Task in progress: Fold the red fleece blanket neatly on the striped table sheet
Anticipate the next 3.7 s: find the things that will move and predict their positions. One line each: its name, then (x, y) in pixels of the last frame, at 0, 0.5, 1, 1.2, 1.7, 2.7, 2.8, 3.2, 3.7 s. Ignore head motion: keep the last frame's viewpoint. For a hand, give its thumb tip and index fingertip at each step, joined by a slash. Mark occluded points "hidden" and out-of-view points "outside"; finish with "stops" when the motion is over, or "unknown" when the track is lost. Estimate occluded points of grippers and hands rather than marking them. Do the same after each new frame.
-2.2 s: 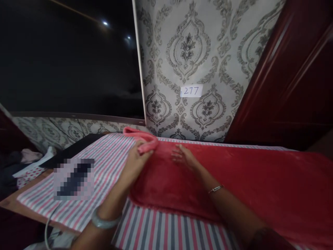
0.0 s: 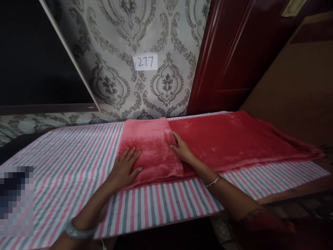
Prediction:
red fleece blanket: (200, 146) (200, 147) (193, 149) (192, 149) (193, 149) stops
right hand: (170, 146)/(170, 131) (163, 124)/(165, 120) (160, 121)/(160, 120) (162, 123)/(162, 121) (165, 124)/(165, 120) unknown

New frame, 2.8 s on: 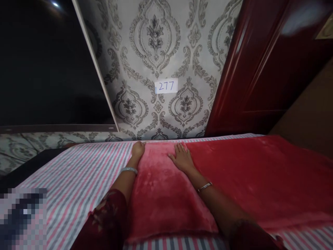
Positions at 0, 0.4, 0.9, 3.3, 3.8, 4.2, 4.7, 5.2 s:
red fleece blanket: (221, 181) (221, 180) (223, 179) (204, 173) (169, 197) (178, 203) (193, 195) (193, 195)

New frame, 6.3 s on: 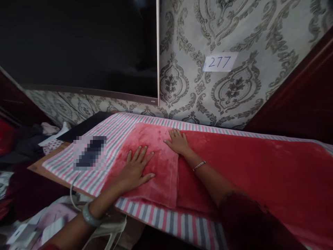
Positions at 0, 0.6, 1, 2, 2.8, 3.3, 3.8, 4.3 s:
red fleece blanket: (224, 170) (224, 170) (224, 170) (227, 174) (230, 175) (215, 169) stops
left hand: (154, 175)/(153, 154) (156, 180)/(159, 162) (157, 183)/(159, 165) (165, 187)/(165, 185) (169, 148)/(169, 135) (175, 127)/(175, 127) (172, 125)/(175, 126) (174, 128)/(175, 130)

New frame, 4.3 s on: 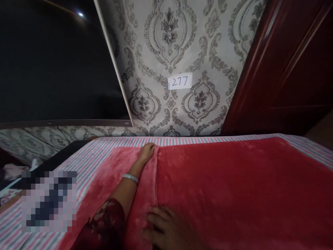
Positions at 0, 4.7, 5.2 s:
red fleece blanket: (200, 186) (176, 158) (178, 157)
right hand: outside/(140, 234) outside outside

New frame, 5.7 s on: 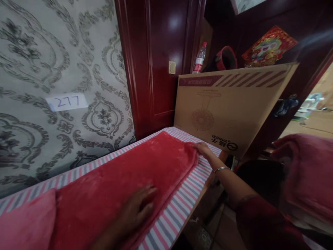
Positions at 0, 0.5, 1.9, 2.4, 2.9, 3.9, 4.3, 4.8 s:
red fleece blanket: (107, 187) (92, 214) (65, 248) (69, 247) outside stops
left hand: (151, 203)/(156, 189) (115, 171)/(123, 170) (96, 171)/(83, 161) (94, 172)/(80, 167) (94, 172)/(82, 164) (123, 209)/(122, 186) (122, 223)/(118, 191) (122, 226)/(117, 193)
right hand: (189, 144)/(191, 147) (149, 198)/(144, 196) outside outside outside (136, 199)/(128, 194) (142, 202)/(140, 181) (130, 157)/(131, 148)

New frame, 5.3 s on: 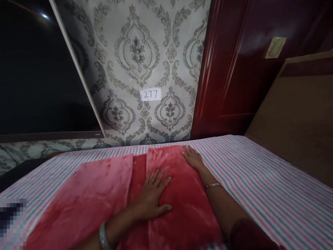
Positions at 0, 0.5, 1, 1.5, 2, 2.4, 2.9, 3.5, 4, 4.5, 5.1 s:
left hand: (172, 210)/(170, 178) (166, 159)/(157, 150) (165, 159)/(155, 151) (178, 180)/(170, 162) (180, 194)/(174, 172) (180, 192)/(173, 171) (183, 247)/(188, 209) (175, 239)/(180, 211) (160, 241)/(167, 216) (127, 218)/(133, 195) (126, 228)/(129, 201)
right hand: (183, 152)/(184, 147) (182, 152)/(183, 147) (182, 152)/(183, 146) (183, 160)/(180, 151) (181, 176)/(180, 164) (185, 176)/(183, 165) (193, 210)/(187, 191) (206, 206)/(199, 192) (214, 209)/(207, 193) (193, 239)/(184, 218) (161, 242)/(154, 221)

